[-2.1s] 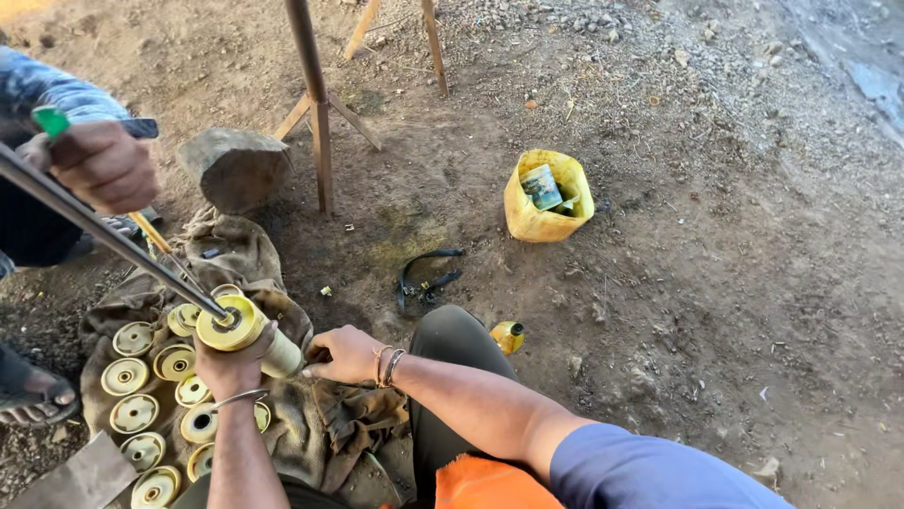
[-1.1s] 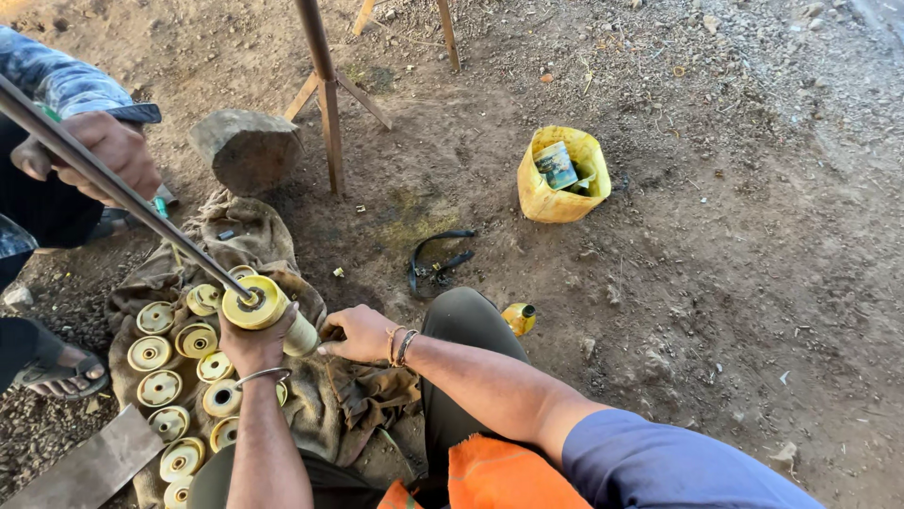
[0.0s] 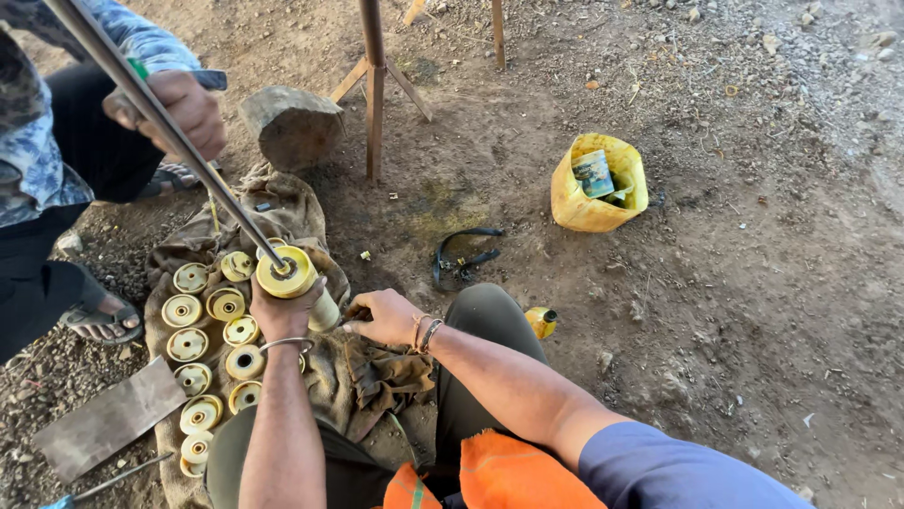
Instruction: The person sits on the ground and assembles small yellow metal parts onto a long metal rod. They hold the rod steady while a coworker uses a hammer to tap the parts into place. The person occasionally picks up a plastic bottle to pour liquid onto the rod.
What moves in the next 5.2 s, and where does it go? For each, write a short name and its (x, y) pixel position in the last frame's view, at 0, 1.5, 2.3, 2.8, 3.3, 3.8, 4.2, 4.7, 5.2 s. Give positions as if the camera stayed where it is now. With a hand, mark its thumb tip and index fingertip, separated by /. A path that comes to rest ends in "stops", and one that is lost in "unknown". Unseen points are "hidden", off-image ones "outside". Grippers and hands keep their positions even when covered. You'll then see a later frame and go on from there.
long metal rod with stacked pump stages: (263, 245) (270, 239) (289, 237) (297, 235) (270, 238) (277, 236) (276, 263) (267, 254) (276, 243)
small brown rag: (357, 312) (351, 314) (350, 316) (351, 315) (347, 317) (336, 277) (237, 160) (232, 202) (242, 174)
right hand: (345, 330)/(349, 316) (339, 331)/(342, 316) (338, 332)/(342, 317) (337, 331)/(343, 315) (334, 333)/(338, 318) (313, 290)/(318, 265) (198, 163)/(227, 147) (205, 162)/(264, 183) (212, 114)/(253, 158)

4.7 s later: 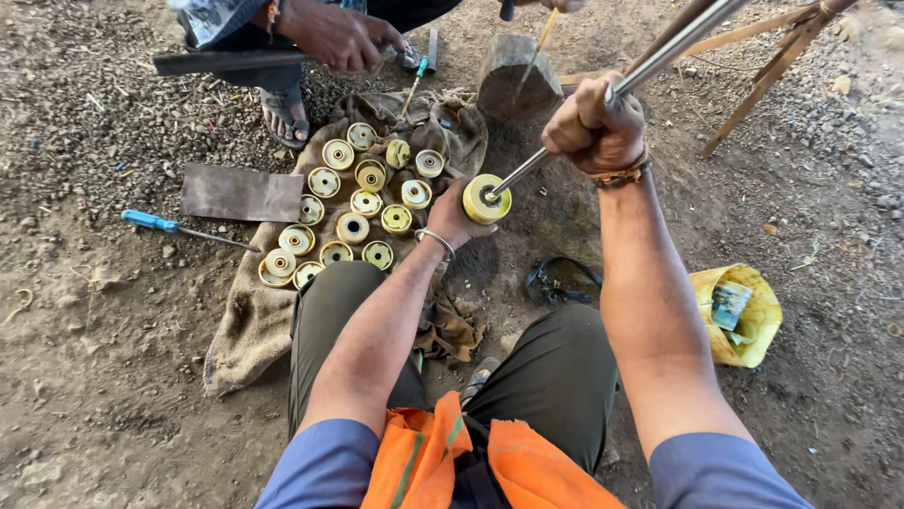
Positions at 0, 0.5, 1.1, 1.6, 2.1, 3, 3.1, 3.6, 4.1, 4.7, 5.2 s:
long metal rod with stacked pump stages: (517, 174) (523, 171) (522, 167) (516, 167) (517, 163) (521, 165) (519, 164) (511, 159) stops
right hand: (621, 86)/(609, 127) (633, 54)/(606, 103) (639, 38)/(612, 93) (627, 41)/(605, 90) (626, 35)/(606, 89) (631, 40)/(609, 87) (629, 42)/(607, 95) (616, 29)/(595, 89) (616, 29)/(597, 84) (592, 21)/(574, 79) (604, 31)/(587, 81)

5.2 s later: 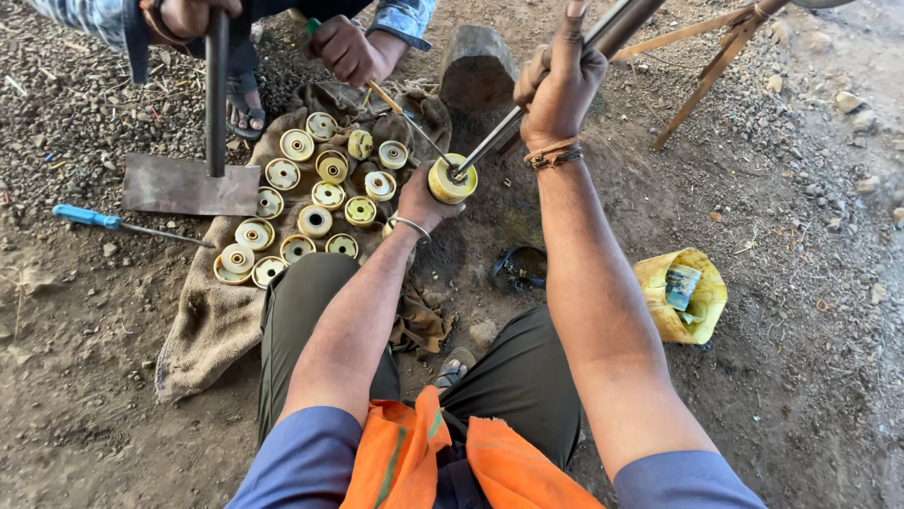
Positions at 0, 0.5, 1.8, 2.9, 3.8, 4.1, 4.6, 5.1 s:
yellow round diffuser cup: (452, 178) (445, 178) (436, 177) (453, 181) (478, 160) (475, 157) (475, 162) (468, 172)
left hand: (463, 210)/(442, 165) (457, 211)/(434, 164) (455, 207)/(432, 165) (459, 213)/(441, 170) (471, 198)/(456, 155) (465, 196)/(452, 156) (463, 188)/(442, 159) (450, 189)/(433, 167)
right hand: (572, 20)/(556, 72) (557, 19)/(541, 78) (534, 9)/(522, 76) (503, 130)/(542, 82) (436, 185)/(461, 152) (436, 189)/(455, 146) (435, 180)/(463, 160) (427, 186)/(460, 167)

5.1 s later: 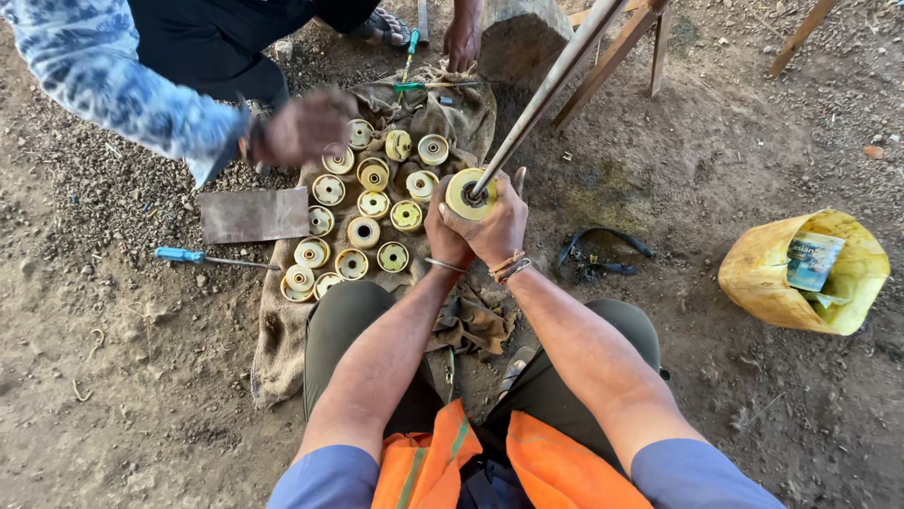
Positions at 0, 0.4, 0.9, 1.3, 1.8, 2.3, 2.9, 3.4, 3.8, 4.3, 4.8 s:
long metal rod with stacked pump stages: (493, 167) (504, 143) (487, 155) (485, 159) (457, 168) (481, 177) (486, 170) (480, 169) (480, 161) (499, 164) (512, 138)
yellow round diffuser cup: (472, 195) (486, 164) hidden hidden hidden hidden (379, 287) stops
cream impeller disc: hidden hidden (466, 188) (464, 190) (444, 196) (462, 200) (464, 197) (458, 197) (459, 186) (474, 194) (490, 173)
pale yellow round diffuser cup: hidden hidden (466, 201) (465, 202) (445, 207) (462, 212) (463, 208) (457, 208) (458, 197) (472, 204) (470, 203)
left hand: (474, 199)/(452, 176) (490, 193)/(456, 169) (495, 204)/(450, 169) (492, 214)/(454, 167) (468, 228)/(440, 173) (481, 236)/(455, 176) (478, 212)/(450, 178) (475, 214)/(452, 178) (477, 210)/(444, 175) (486, 214)/(456, 180) (490, 218)/(460, 178)
right hand: (439, 207)/(476, 177) (448, 176)/(502, 139) unknown

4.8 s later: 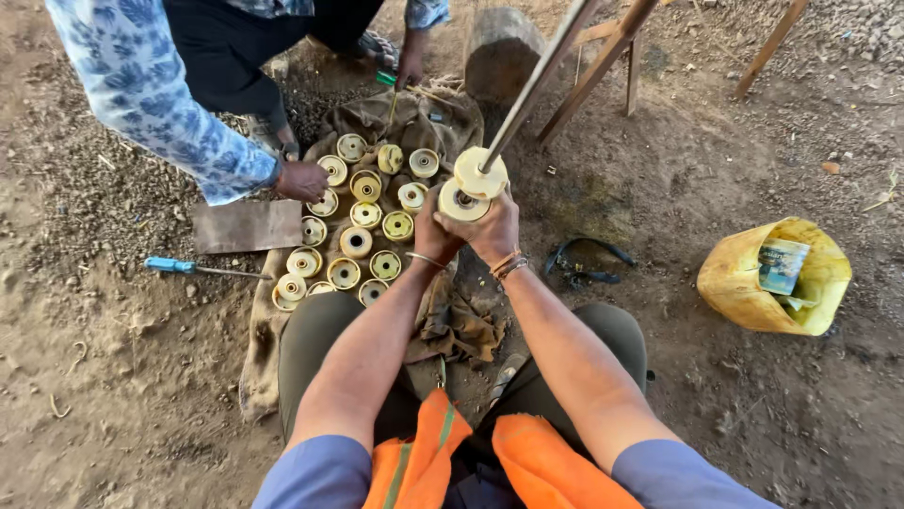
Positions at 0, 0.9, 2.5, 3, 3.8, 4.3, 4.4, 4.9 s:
long metal rod with stacked pump stages: (500, 141) (516, 125) (479, 160) (450, 173) (424, 182) (437, 192) stops
cream impeller disc: (480, 173) (498, 147) hidden hidden (388, 319) (391, 326) (392, 326) hidden
pale yellow round diffuser cup: (462, 201) (458, 193) hidden hidden (376, 292) (377, 298) (376, 299) hidden
left hand: (480, 218)/(451, 181) (479, 213)/(453, 179) (478, 217)/(448, 175) (465, 224)/(432, 178) (449, 229)/(413, 186) (452, 233)/(417, 185) stops

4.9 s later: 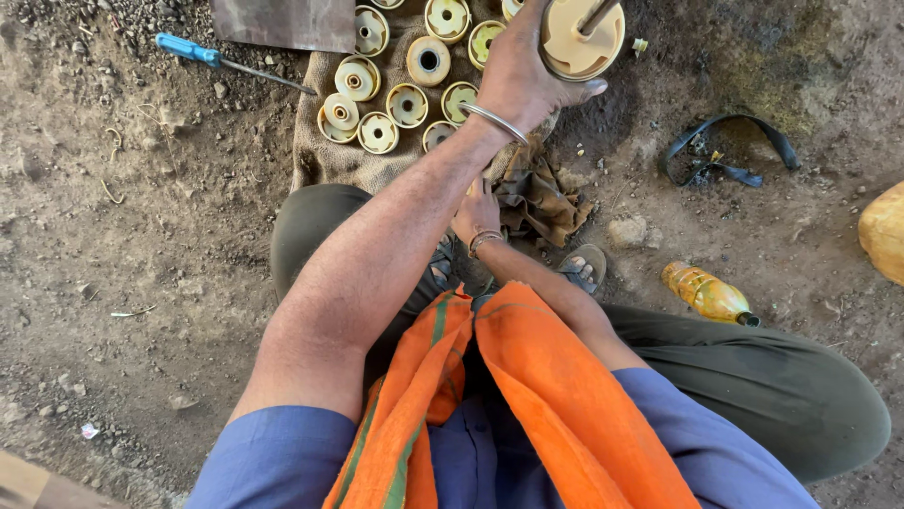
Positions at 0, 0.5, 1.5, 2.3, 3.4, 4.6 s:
long metal rod with stacked pump stages: (599, 11) (605, 16) (584, 23) outside outside outside
small brown rag: hidden hidden hidden (536, 208) (655, 8) (675, 38)
left hand: (598, 93)/outside (603, 93)/outside (594, 90)/(563, 9) (606, 76)/outside (632, 75)/outside (600, 30)/outside
right hand: (437, 202)/(450, 191) (423, 195)/(446, 172) (442, 177)/(456, 176) (530, 206)/(540, 197) (566, 102)/outside (560, 53)/outside

